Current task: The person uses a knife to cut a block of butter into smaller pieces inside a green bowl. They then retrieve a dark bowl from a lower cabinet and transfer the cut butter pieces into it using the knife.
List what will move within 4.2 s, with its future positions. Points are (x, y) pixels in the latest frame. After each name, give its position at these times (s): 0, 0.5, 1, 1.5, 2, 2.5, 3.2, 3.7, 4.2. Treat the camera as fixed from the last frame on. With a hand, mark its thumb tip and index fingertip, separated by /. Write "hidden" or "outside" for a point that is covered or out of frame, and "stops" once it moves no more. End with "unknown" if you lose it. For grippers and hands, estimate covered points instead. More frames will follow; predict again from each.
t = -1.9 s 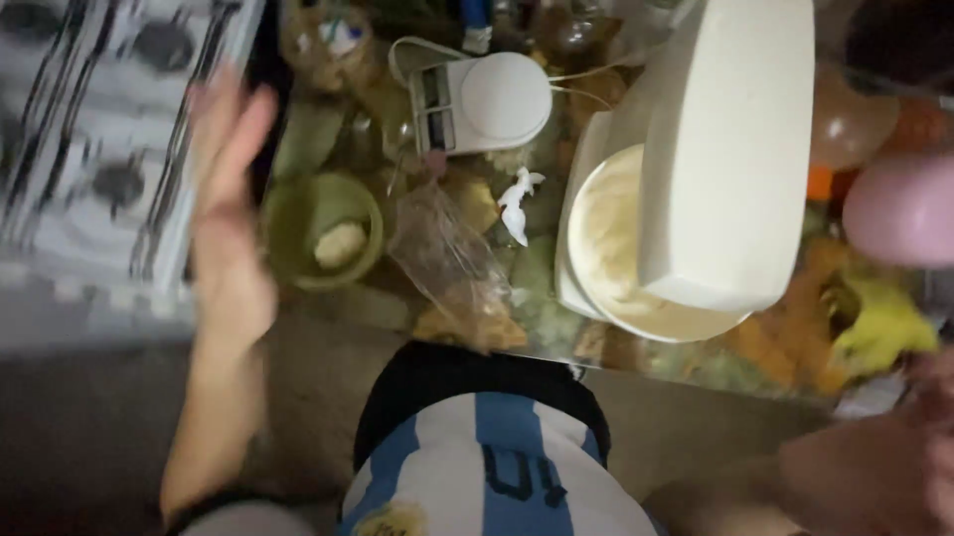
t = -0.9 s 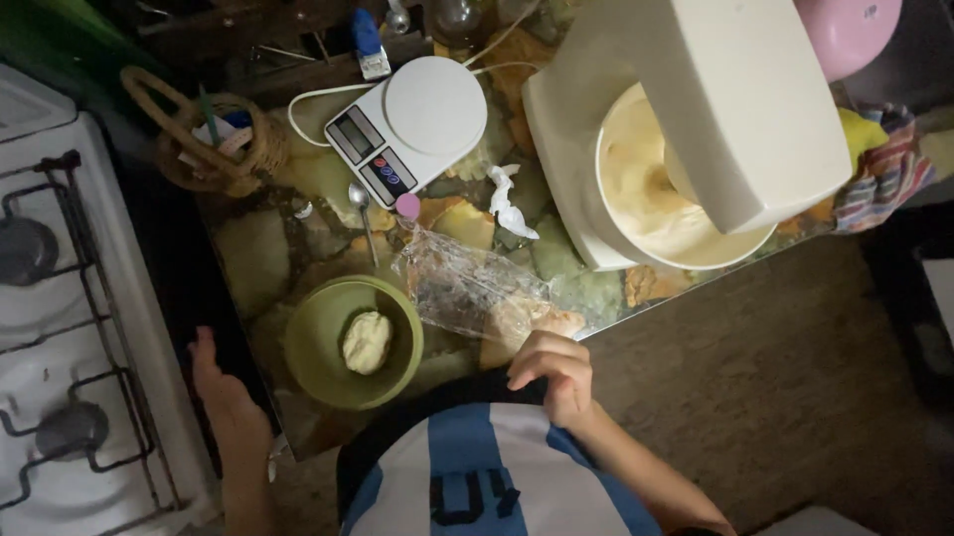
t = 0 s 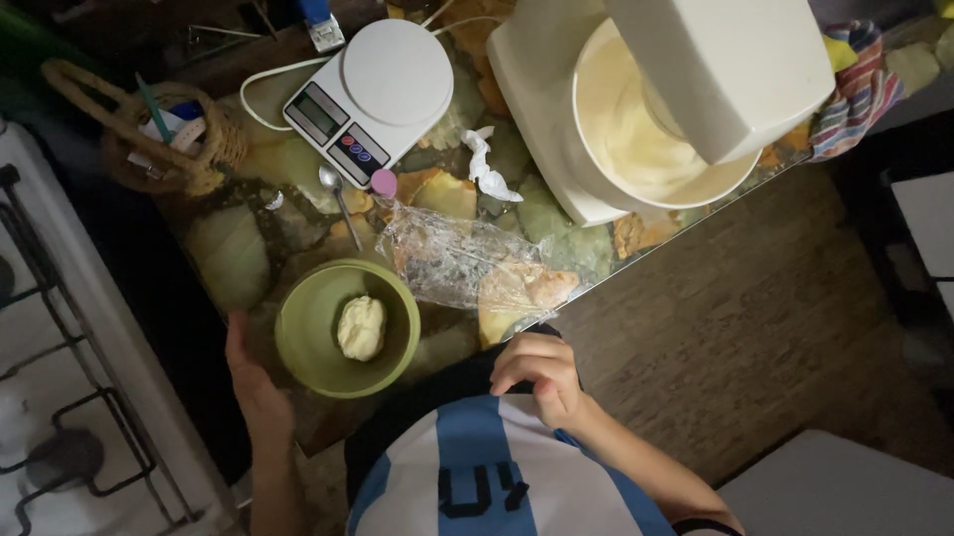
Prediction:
green plastic bowl: (347, 329) (347, 329) (347, 329) (347, 329) (347, 329) (347, 329) (374, 317) (403, 302) (404, 305)
block of butter: (361, 328) (361, 328) (361, 328) (361, 328) (361, 328) (361, 328) (374, 322) (400, 311) (402, 312)
left hand: (244, 367)/(232, 322) (246, 370)/(242, 319) (246, 368)/(242, 322) (247, 367)/(243, 321) (246, 368)/(244, 320) (249, 368)/(247, 320) (307, 345)/(302, 317) (361, 323)/(330, 297) (294, 273)/(283, 244)
right hand: (548, 386)/(496, 394) (543, 392)/(486, 396) (541, 385)/(484, 394) (536, 382)/(480, 394) (537, 383)/(482, 395) (535, 385)/(479, 397) (447, 320)/(433, 281) (487, 282)/(492, 261) (483, 295)/(485, 271)

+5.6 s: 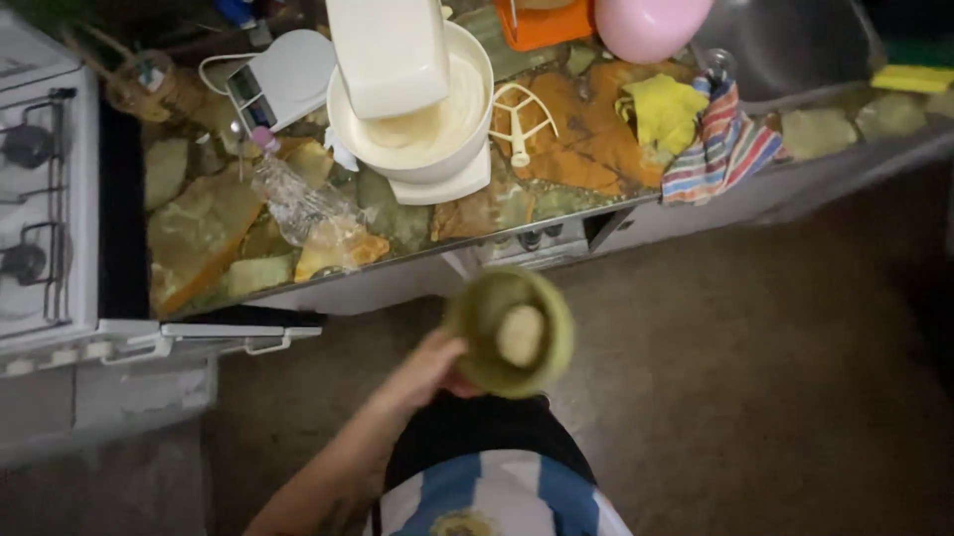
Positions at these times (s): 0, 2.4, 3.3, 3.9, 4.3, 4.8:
green plastic bowl: (508, 332) (727, 277) (377, 403) (259, 255) (256, 233) (280, 195)
dark-handled knife: hidden outside (403, 319) (326, 225) (324, 219) (366, 245)
block of butter: (520, 335) (731, 261) (381, 386) (258, 254) (247, 226) (272, 187)
left hand: (472, 340)/(468, 326) (758, 302)/(704, 303) (390, 435)/(363, 429) (221, 268)/(223, 252) (214, 218)/(230, 197) (248, 165)/(253, 161)
right hand: (567, 485)/(551, 473) outside (412, 336)/(394, 309) (317, 258)/(319, 254) (304, 241)/(310, 234) (364, 279)/(374, 259)

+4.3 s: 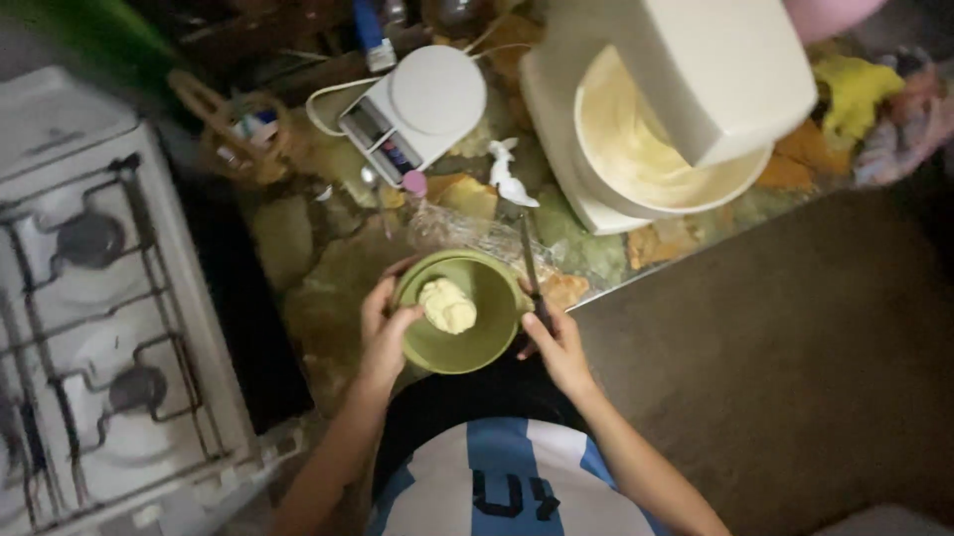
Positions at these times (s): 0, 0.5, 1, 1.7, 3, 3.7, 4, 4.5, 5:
green plastic bowl: (459, 311) (482, 260) (517, 238) (531, 251) (528, 235) (533, 241) (533, 234) (522, 244) (532, 243)
dark-handled knife: (534, 280) (582, 299) (534, 271) (547, 260) (519, 261) (520, 269) (523, 258) (544, 253) (537, 253)
block of butter: (447, 305) (470, 254) (498, 231) (515, 243) (521, 235) (527, 236) (527, 224) (502, 244) (507, 238)
left hand: (427, 308)/(426, 277) (461, 238)/(452, 231) (509, 219)/(470, 221) (571, 233)/(528, 208) (505, 231)/(481, 262) (518, 240)/(488, 266) (513, 231)/(484, 256) (523, 224)/(489, 232) (559, 228)/(516, 209)
right hand: (522, 310)/(513, 299) (598, 340)/(594, 313) (566, 314)/(541, 280) (576, 302)/(554, 269) (543, 311)/(526, 271) (550, 302)/(526, 274) (546, 297)/(529, 270) (578, 288)/(557, 259) (585, 294)/(550, 261)

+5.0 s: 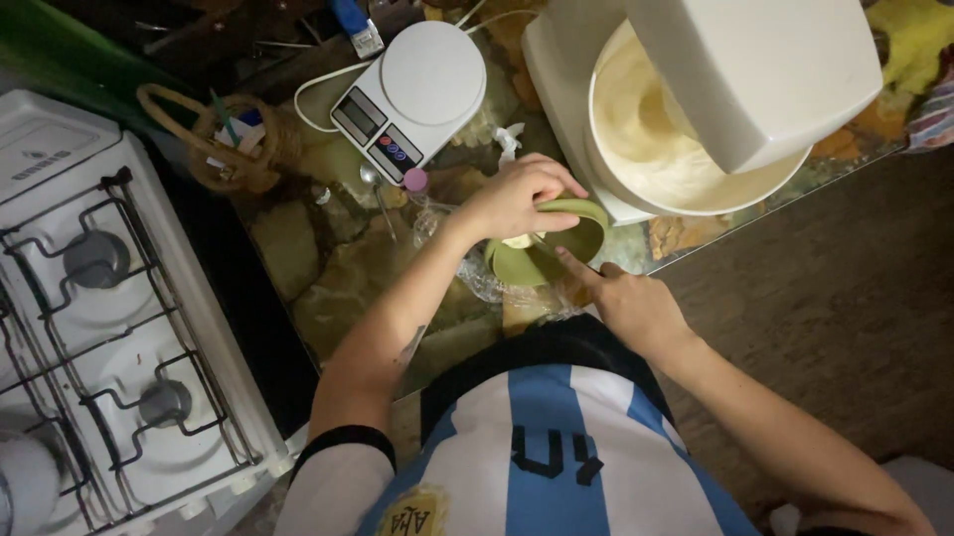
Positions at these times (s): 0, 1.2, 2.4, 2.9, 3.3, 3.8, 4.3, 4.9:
green plastic bowl: (547, 243) (554, 253) (555, 261) (549, 247) (542, 238) (538, 239) (542, 237) (546, 235)
left hand: (575, 225)/(528, 207) (596, 248)/(557, 216) (592, 254)/(554, 226) (577, 230)/(533, 218) (550, 215)/(506, 224) (542, 209)/(499, 222) stops
right hand: (605, 292)/(567, 257) (617, 288)/(585, 270) (585, 278)/(591, 288) (591, 288)/(575, 283) (603, 301)/(570, 267) (564, 292)/(550, 249) (562, 294)/(546, 251) (598, 298)/(576, 257)

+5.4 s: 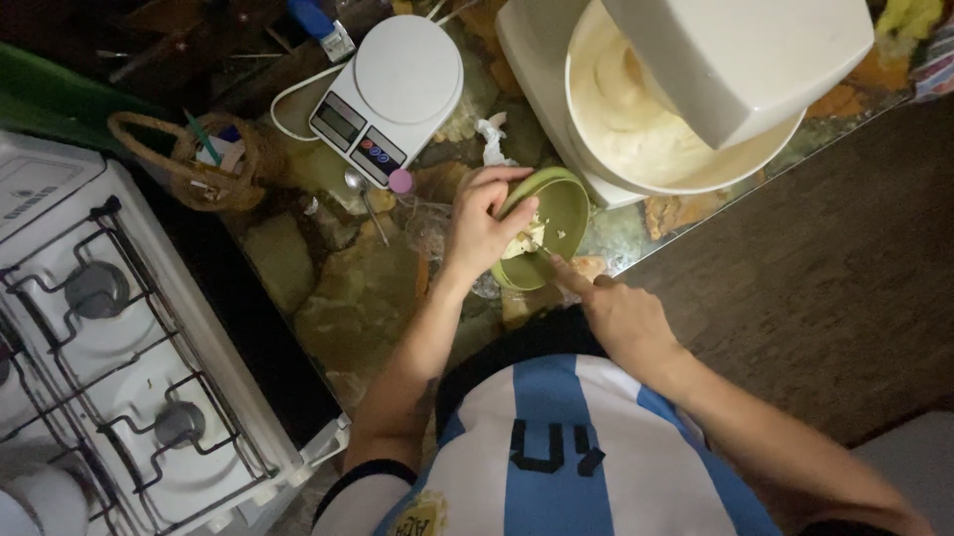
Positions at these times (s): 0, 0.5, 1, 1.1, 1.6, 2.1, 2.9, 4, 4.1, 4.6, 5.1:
green plastic bowl: (538, 228) (544, 232) (545, 234) (552, 244) (528, 238) (536, 250) (536, 244) (489, 250) (496, 247) (486, 244) (511, 241)
dark-handled knife: (547, 255) (546, 250) (545, 250) (544, 250) (536, 248) (528, 253) (531, 249) (511, 259) (517, 251) stops
block of butter: (523, 237) (528, 240) (523, 236) (522, 235) (518, 232) (523, 238) (531, 233) (469, 244) (475, 239) (471, 241) (490, 241)
left hand: (534, 202)/(501, 224) (547, 205)/(507, 223) (542, 213)/(502, 228) (566, 238)/(523, 247) (505, 228)/(478, 253) (537, 230)/(492, 231) (536, 224)/(494, 227) (546, 237)/(530, 220) (555, 231)/(529, 205) (454, 278)/(413, 267) (493, 227)/(459, 238)
right hand: (594, 300)/(562, 273) (596, 292)/(561, 260) (588, 288)/(565, 267) (581, 288)/(566, 275) (570, 292)/(544, 255) (584, 282)/(539, 252) (568, 285)/(538, 254) (566, 283)/(523, 260) (565, 281)/(533, 255) (556, 284)/(528, 251) (568, 287)/(535, 255)

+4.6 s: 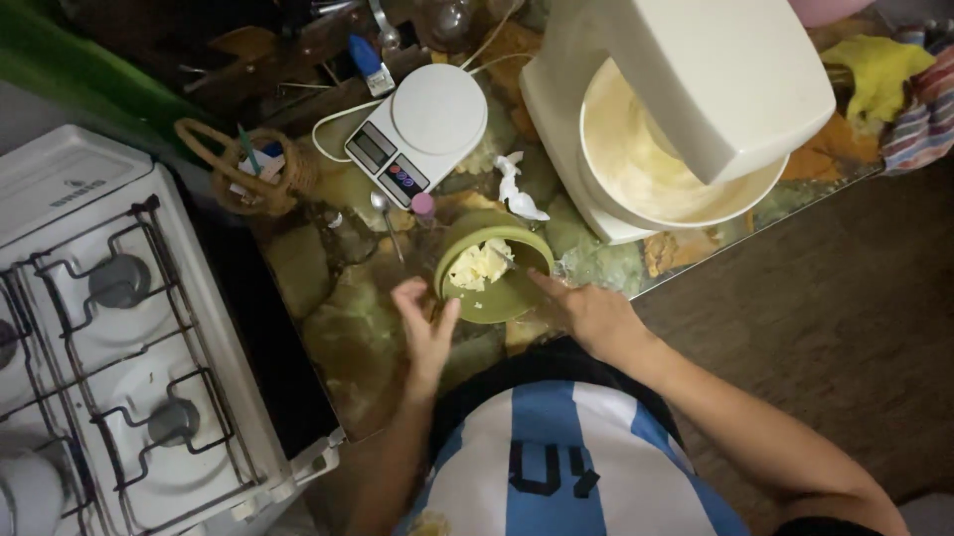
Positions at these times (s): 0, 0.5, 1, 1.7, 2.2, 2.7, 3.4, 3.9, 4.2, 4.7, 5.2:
green plastic bowl: (493, 268) (518, 263) (519, 267) (517, 267) (517, 277) (517, 282) (514, 275) (511, 270) (514, 270) (500, 257) (509, 280)
dark-handled knife: (523, 270) (526, 274) (516, 276) (517, 286) (524, 282) (518, 282) (520, 286) (547, 268) (533, 277) (564, 283) (524, 278)
block of butter: (480, 264) (499, 261) (501, 262) (504, 260) (500, 276) (496, 282) (497, 275) (496, 269) (498, 266) (489, 255) (492, 269)
left hand: (461, 297)/(423, 284) (502, 249)/(471, 257) (505, 252)/(470, 260) (503, 254)/(468, 261) (527, 253)/(494, 242) (527, 263)/(492, 255) (520, 253)/(484, 253) (517, 241)/(479, 238) (524, 232)/(485, 240) (484, 210)/(479, 234) (546, 243)/(503, 235)
right hand: (558, 307)/(533, 275) (568, 311)/(539, 279) (554, 309)/(531, 283) (551, 313)/(525, 288) (571, 313)/(534, 286) (567, 311)/(529, 288) (558, 315)/(530, 290) (592, 301)/(556, 272) (567, 307)/(551, 289) (590, 306)/(579, 289) (567, 297)/(540, 288)

